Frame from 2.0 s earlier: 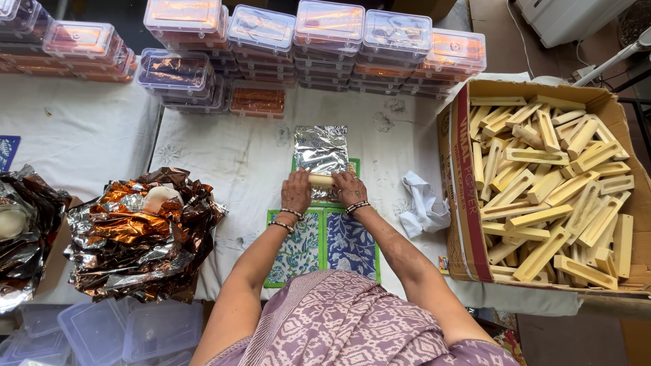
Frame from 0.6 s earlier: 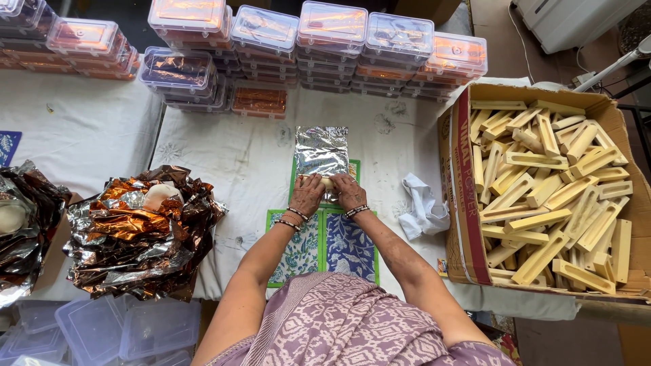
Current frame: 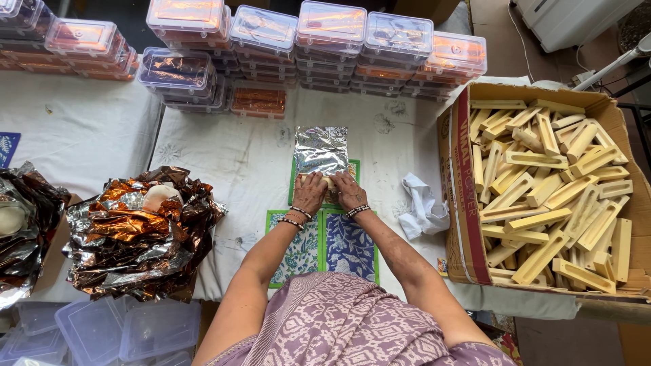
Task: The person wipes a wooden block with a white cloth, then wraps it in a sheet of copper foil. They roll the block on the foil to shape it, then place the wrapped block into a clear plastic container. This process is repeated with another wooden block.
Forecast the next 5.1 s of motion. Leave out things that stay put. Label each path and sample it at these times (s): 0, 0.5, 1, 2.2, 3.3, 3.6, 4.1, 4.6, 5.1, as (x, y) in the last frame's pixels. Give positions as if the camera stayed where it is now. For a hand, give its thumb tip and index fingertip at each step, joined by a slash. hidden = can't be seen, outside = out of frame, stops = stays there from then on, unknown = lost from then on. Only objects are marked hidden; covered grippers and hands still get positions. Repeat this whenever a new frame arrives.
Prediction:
copper foil sheet: (321, 155) (324, 161) (326, 167) (325, 160) (326, 168) (326, 175) (326, 174) (326, 183) (327, 183)
left hand: (325, 189)/(324, 185) (315, 190)/(316, 180) (316, 193)/(318, 186) (309, 179)/(314, 173) (308, 181)/(314, 174) (307, 186)/(313, 180) stops

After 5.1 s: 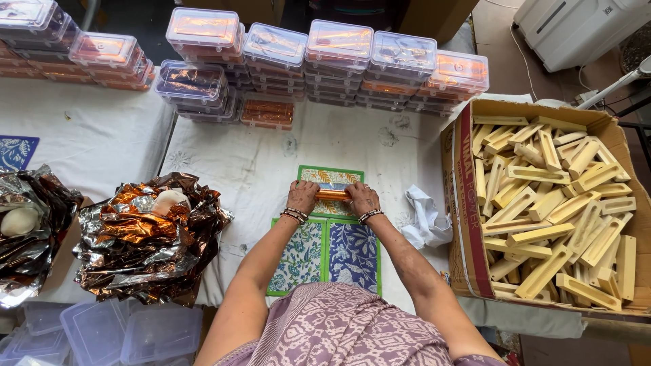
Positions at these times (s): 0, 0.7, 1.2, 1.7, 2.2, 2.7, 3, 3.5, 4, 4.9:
copper foil sheet: (333, 192) (334, 195) (333, 196) (336, 193) (340, 182) (360, 175) (426, 144) (438, 151) (441, 151) (436, 157)
left hand: (315, 195)/(318, 187) (313, 196)/(319, 187) (313, 199)/(320, 187) (319, 191)/(321, 176) (337, 184)/(337, 173) (327, 200)/(327, 199) (317, 213)/(318, 214) stops
right hand: (347, 199)/(347, 190) (347, 202)/(348, 190) (349, 197)/(350, 191) (351, 205)/(352, 194) (363, 196)/(355, 188) (376, 194)/(377, 182) (429, 159)/(434, 155) (436, 164)/(436, 164) (440, 171)/(446, 171) (510, 168)/(511, 167)

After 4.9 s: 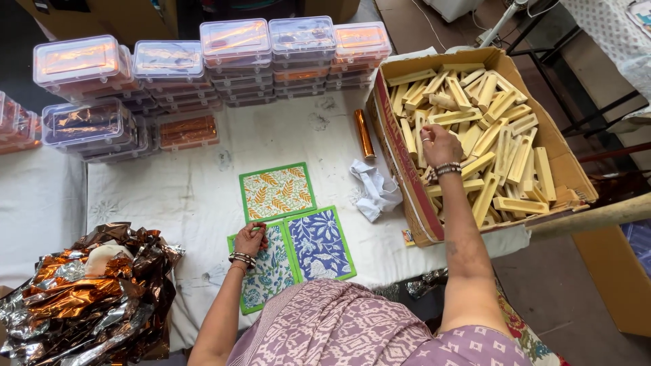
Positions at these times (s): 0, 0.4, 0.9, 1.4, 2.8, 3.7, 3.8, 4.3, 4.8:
white cloth: (375, 190) (375, 190) (375, 190) (375, 190) (375, 190) (359, 185) (345, 189) (258, 241) (309, 225)
grooved wooden block: hidden hidden hidden hidden (282, 221) (292, 233) stops
left hand: (265, 227)/(266, 226) (264, 227)/(265, 227) (264, 226)/(265, 226) (262, 228)/(263, 228) (259, 230)/(261, 228) (260, 234)/(261, 231) (265, 233)/(263, 228) (279, 226)/(293, 224) (265, 243)/(266, 238)
right hand: (423, 132)/(424, 130) (424, 150)/(427, 133) (452, 117)/(449, 105) (425, 132)/(427, 111) (293, 227)/(295, 222) (361, 194)/(363, 190) (346, 192)/(349, 189) (275, 270)/(264, 241) (314, 201)/(319, 195)

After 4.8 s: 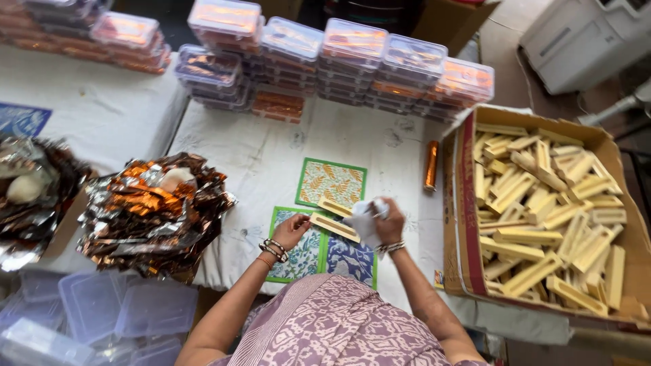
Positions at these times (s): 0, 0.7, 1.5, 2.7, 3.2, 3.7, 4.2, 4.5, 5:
white cloth: (364, 220) (473, 218) (359, 232) (360, 229) (377, 221) (380, 193) (383, 203) (412, 197) (386, 197)
grooved wooden block: (335, 227) (335, 227) hidden (335, 241) (343, 221) (360, 225) (359, 213) (361, 217) (348, 228)
left hand: (310, 224)/(311, 221) (313, 240)/(313, 203) (343, 243)/(347, 222) (325, 246)/(334, 232) (328, 232)/(326, 234) (350, 227)/(352, 233) (351, 226)/(353, 213) (344, 237)/(352, 226) (335, 251)/(342, 231)
right hand: (372, 202)/(377, 199) (469, 225)/(482, 216) (384, 240)/(390, 192) (342, 253)/(353, 221) (371, 234)/(379, 221) (389, 195)/(389, 202) (361, 202)/(367, 191) (406, 193)/(405, 191) (375, 205)/(385, 204)

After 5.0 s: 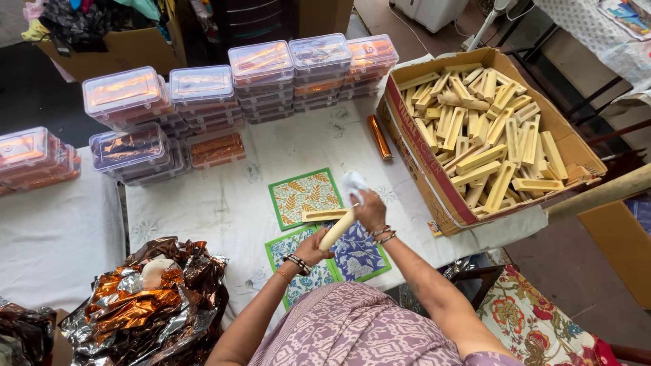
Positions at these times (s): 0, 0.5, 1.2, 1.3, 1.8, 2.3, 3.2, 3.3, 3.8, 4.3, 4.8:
white cloth: (355, 185) (373, 201) (321, 220) (328, 217) (321, 214) (327, 241) (329, 215) (344, 205) (330, 216) (328, 222) (362, 219)
grooved wooden block: (338, 229) (324, 244) (324, 244) (324, 244) (324, 244) (324, 244) (324, 244) (324, 244) (324, 244) (324, 244) (329, 242)
grooved wooden block: (324, 215) (327, 216) (339, 203) (332, 228) (335, 199) (333, 211) (328, 234) (333, 229) (331, 204) (315, 230) (327, 237)
left hand: (337, 255)/(334, 234) (317, 237)/(311, 224) (330, 229)/(328, 234) (336, 243)/(335, 241) (341, 240)/(333, 233) (317, 241)/(326, 218) (337, 247)/(326, 239) (335, 251)/(326, 233) (334, 246)/(325, 223) (303, 231)/(306, 223) (317, 252)/(309, 236)
right hand: (351, 196)/(358, 192) (367, 226)/(365, 204) (323, 220)/(326, 215) (327, 216)/(329, 215) (335, 203)/(327, 207) (326, 251)/(328, 238) (328, 219)/(329, 214) (342, 205)/(345, 202) (326, 216)/(325, 216) (325, 240)/(325, 221) (360, 234)/(361, 212)

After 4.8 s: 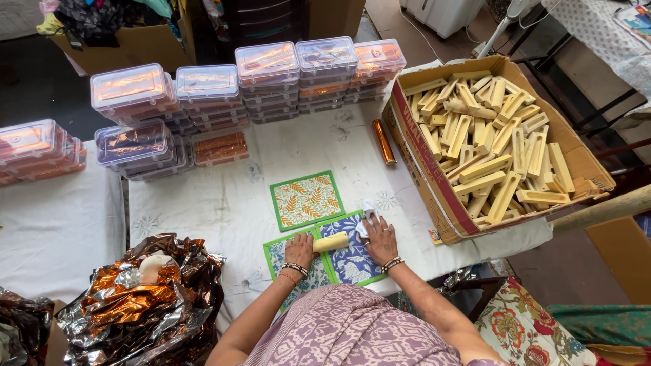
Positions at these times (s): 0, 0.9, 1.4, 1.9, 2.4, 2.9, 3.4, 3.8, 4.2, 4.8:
white cloth: (365, 224) (340, 206) (324, 212) (331, 243) (350, 196) (349, 206) (322, 209) (337, 231) (339, 254) (336, 215)
grooved wooden block: (332, 246) (339, 240) (337, 212) (330, 248) (321, 224) (337, 234) (342, 210) (345, 240) (331, 262) (335, 239)
grooved wooden block: (330, 241) (333, 235) (331, 211) (327, 243) (317, 223) (331, 233) (334, 216) (337, 226) (329, 258) (331, 237)
left hand: (319, 255)/(312, 238) (338, 259)/(334, 242) (342, 251)/(319, 212) (313, 240)/(319, 230) (313, 248)/(306, 236) (332, 259)/(329, 247) (335, 242)/(326, 228) (332, 241)/(322, 227) (314, 259)/(320, 249) (336, 255)/(339, 232)
right hand: (363, 239)/(364, 217) (339, 209)/(342, 210) (325, 216)/(323, 212) (331, 254)/(326, 243) (341, 202)/(351, 198) (347, 200)/(348, 201) (348, 212)/(329, 214) (333, 241)/(335, 235) (341, 272)/(335, 259) (336, 215)/(337, 216)

